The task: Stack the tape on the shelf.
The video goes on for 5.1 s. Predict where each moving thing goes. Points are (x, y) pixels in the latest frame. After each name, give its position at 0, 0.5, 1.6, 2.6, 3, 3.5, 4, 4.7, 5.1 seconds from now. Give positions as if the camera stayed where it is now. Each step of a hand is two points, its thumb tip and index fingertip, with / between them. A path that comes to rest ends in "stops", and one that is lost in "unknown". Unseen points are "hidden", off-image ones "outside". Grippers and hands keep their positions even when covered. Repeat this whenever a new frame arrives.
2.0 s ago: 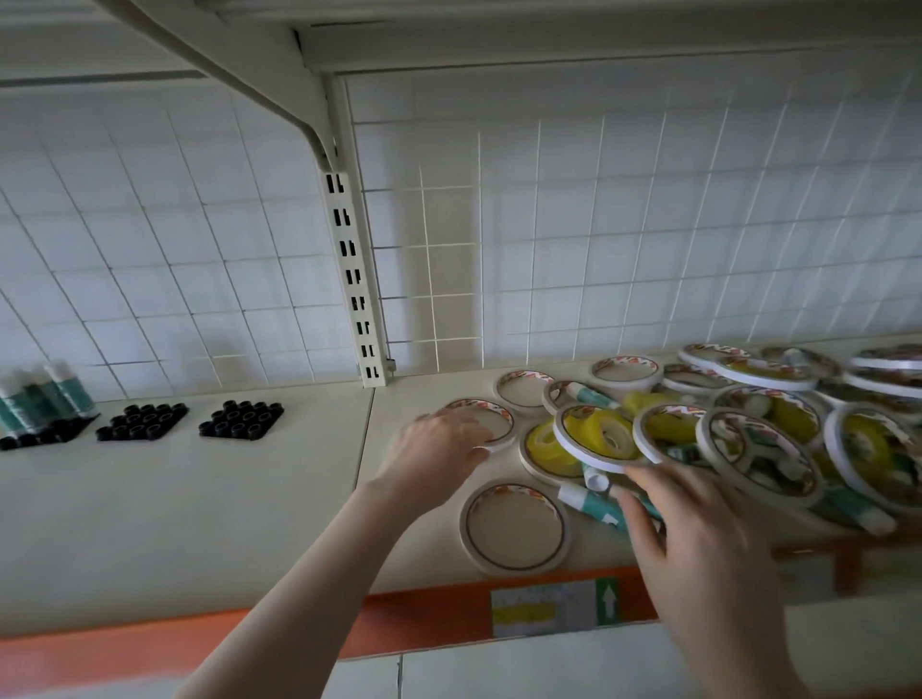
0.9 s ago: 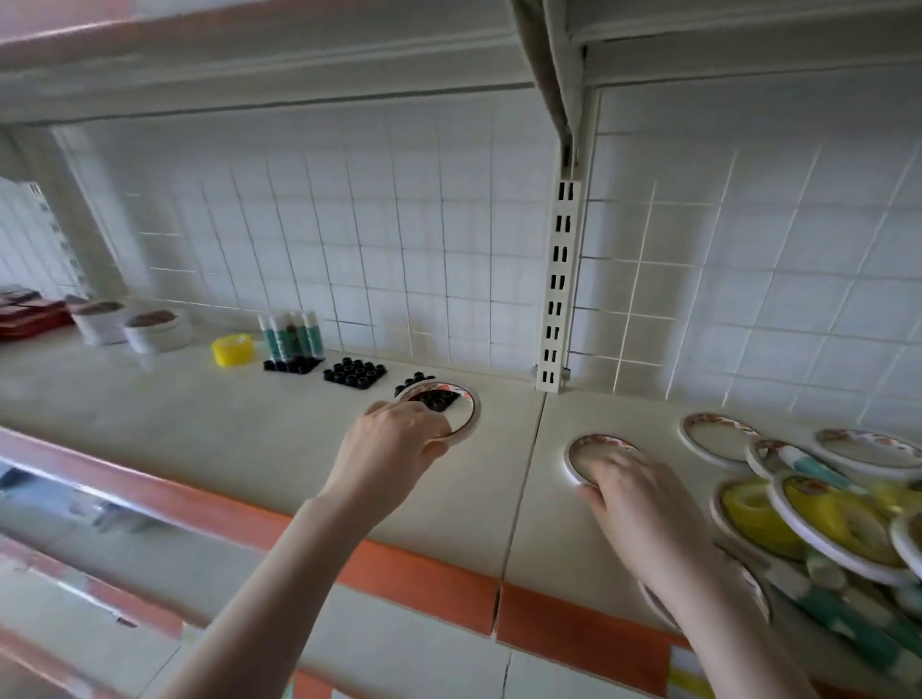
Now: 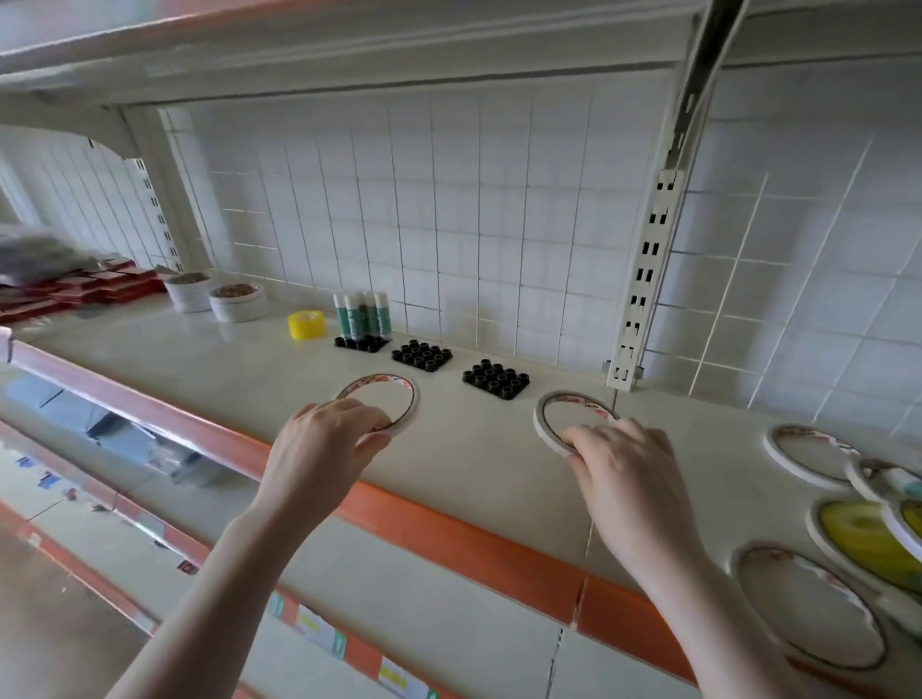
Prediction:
white tape roll: (377, 405) (83, 361) (124, 274) (141, 265) (159, 261) (184, 271) stops
white tape roll: (576, 424) (313, 359) (237, 281) (242, 291) (233, 288) stops
left hand: (381, 445)/(384, 434) (94, 388)/(93, 386) (125, 298)/(125, 288) (140, 287)/(140, 278) (159, 276)/(160, 272) (184, 277)/(192, 276) (183, 283)/(189, 283) (178, 284)/(194, 273) (168, 305)/(172, 286)
right hand: (589, 471)/(578, 463) (294, 395)/(282, 393) (217, 277)/(220, 281) (223, 294)/(220, 291) (215, 278)/(218, 273) (213, 281)/(219, 274) (231, 294)/(235, 288) (232, 293)/(241, 287) (269, 350)/(274, 336)

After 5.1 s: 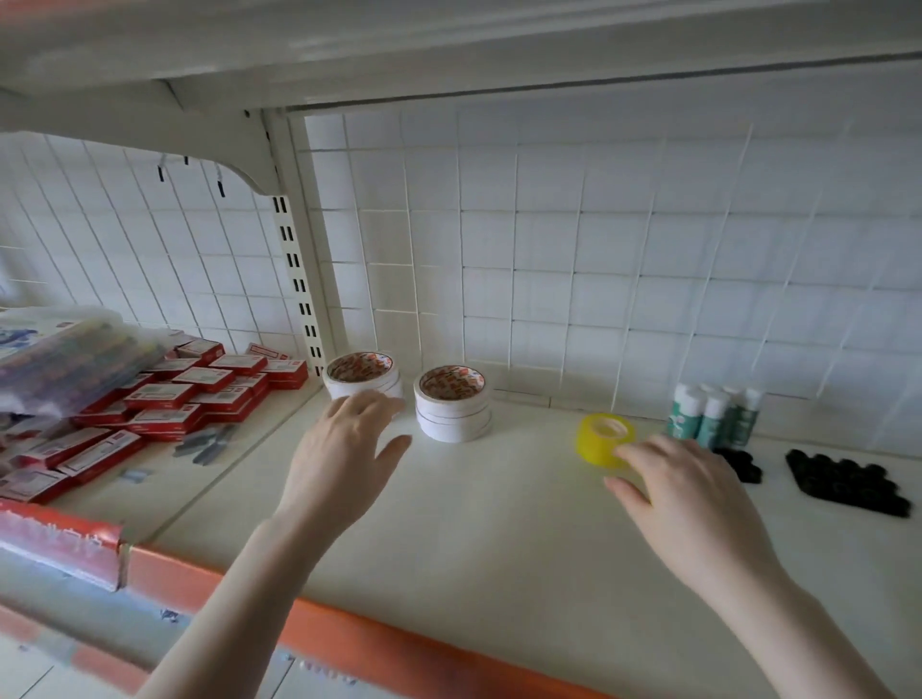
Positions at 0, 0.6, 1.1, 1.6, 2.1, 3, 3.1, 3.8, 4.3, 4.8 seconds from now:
left hand: (403, 442)/(399, 406) (667, 616)/(646, 550) outside outside outside outside unknown
right hand: (615, 505)/(630, 484) outside outside unknown

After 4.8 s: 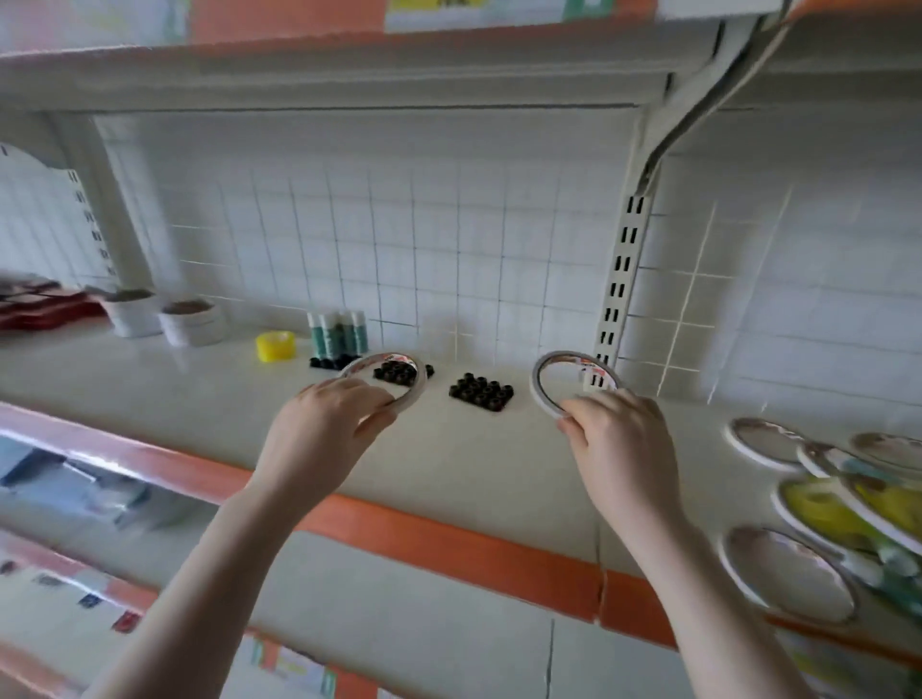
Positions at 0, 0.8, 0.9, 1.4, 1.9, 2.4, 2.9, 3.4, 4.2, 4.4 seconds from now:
white tape roll: (383, 383) (74, 351) (65, 338) (33, 304) (28, 305) (34, 303) (63, 288) (122, 287) (114, 282) (106, 280)
white tape roll: (575, 386) (259, 324) (236, 314) (187, 295) (191, 305) stops
left hand: (388, 415)/(386, 416) (79, 371)/(79, 375) (71, 361)/(64, 360) (37, 323)/(39, 326) (25, 316)/(39, 328) (33, 316)/(46, 327) (65, 303)/(68, 309) (125, 297)/(124, 300) (119, 300)/(134, 281) (123, 313)/(128, 290)
right hand: (568, 432)/(573, 431) (247, 354)/(241, 348) (225, 339)/(221, 337) (171, 302)/(174, 306) (179, 314)/(176, 314) (181, 316)/(188, 318) (175, 306)/(181, 297) (195, 319)/(205, 311) (203, 314)/(219, 304) (246, 340)/(259, 331)

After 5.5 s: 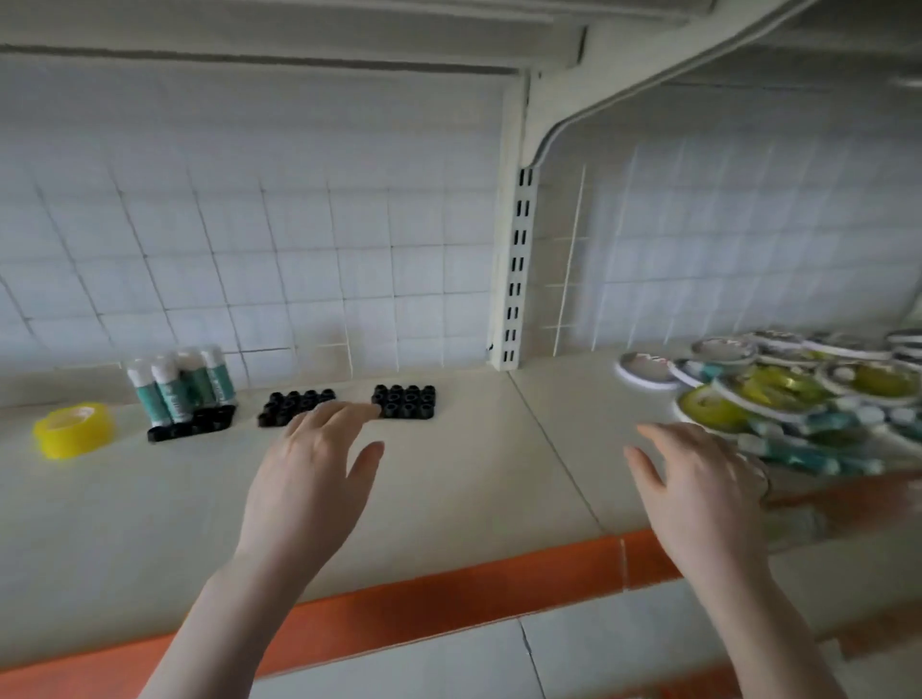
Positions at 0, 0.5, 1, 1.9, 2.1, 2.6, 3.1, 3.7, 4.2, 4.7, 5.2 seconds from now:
white tape roll: (769, 393) (769, 393) (779, 398) (783, 373) (764, 365) (662, 365) (334, 447) outside outside outside outside
white tape roll: hidden (892, 369) (889, 375) (876, 365) (869, 358) (763, 352) (508, 384) (46, 438) outside outside outside
left hand: (377, 437)/(374, 401) (695, 386)/(683, 357) (814, 402)/(786, 410) (822, 385)/(784, 392) (801, 382)/(768, 385) (700, 384)/(669, 390) (365, 489)/(343, 489) outside outside outside outside
right hand: (636, 458)/(648, 436) (852, 392)/(849, 378) (879, 409)/(882, 397) (871, 400)/(873, 384) (863, 394)/(867, 377) (760, 391)/(766, 374) (511, 435)/(508, 419) (60, 511)/(34, 499) outside outside outside

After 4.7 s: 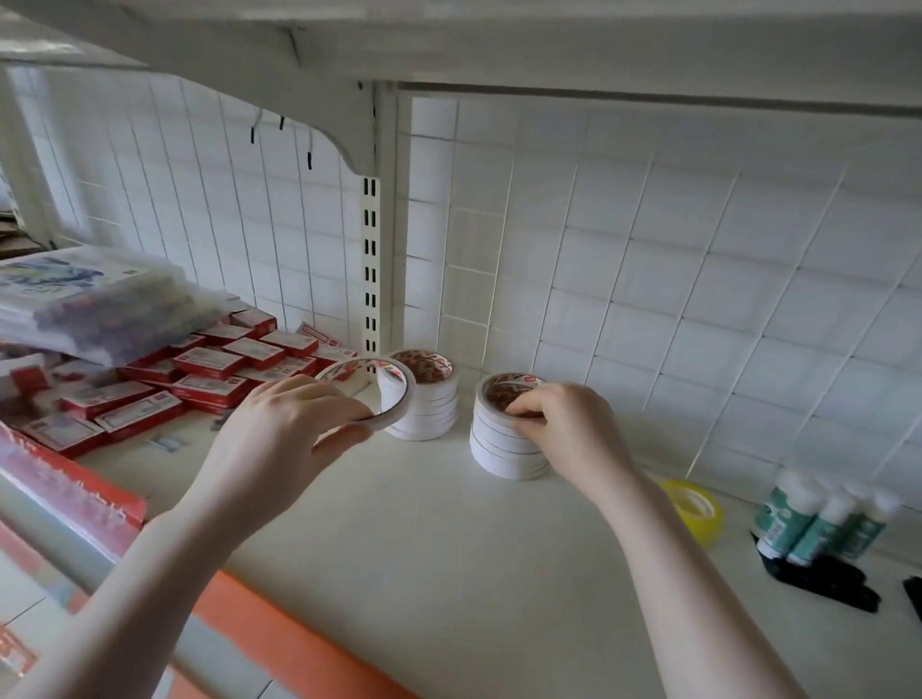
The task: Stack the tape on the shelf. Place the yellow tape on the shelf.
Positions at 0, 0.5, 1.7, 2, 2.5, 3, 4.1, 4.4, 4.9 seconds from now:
white tape roll: (364, 393) (366, 384) (426, 363) stops
left hand: (367, 429)/(364, 421) (365, 413)/(362, 409) (423, 380)/(426, 377) (425, 380)/(424, 380) (408, 387)/(415, 360) (497, 512)/(491, 465) outside unknown
right hand: (520, 418)/(510, 416) (513, 425)/(501, 420) (550, 411)/(545, 402) (557, 420)/(552, 412) (581, 421)/(589, 424) (798, 679)/(823, 671) unknown

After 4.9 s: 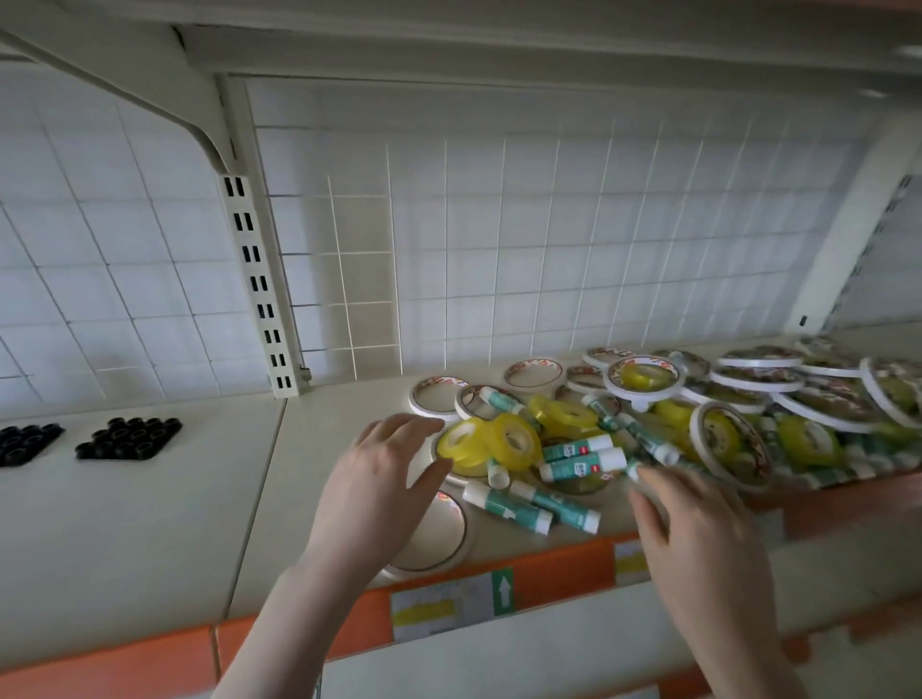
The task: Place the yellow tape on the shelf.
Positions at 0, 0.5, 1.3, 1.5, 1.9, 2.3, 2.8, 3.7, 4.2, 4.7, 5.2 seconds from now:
yellow tape roll: (511, 441) (509, 445) (481, 437) (477, 438) (482, 441) (476, 440) (366, 467) outside outside outside outside
yellow tape roll: (563, 418) (563, 418) (553, 415) (549, 416) (550, 417) (548, 416) (494, 425) outside outside outside outside
left hand: (446, 460)/(444, 423) (535, 473)/(515, 427) (516, 453)/(501, 447) (506, 465)/(495, 452) (515, 465)/(497, 456) (514, 458)/(497, 449) (411, 477)/(382, 473) outside outside outside outside
right hand: (643, 503)/(646, 483) (666, 461)/(668, 439) (571, 413)/(580, 421) (565, 401)/(561, 402) (564, 415)/(568, 412) (567, 409)/(565, 405) (499, 472)/(509, 448) outside outside outside outside

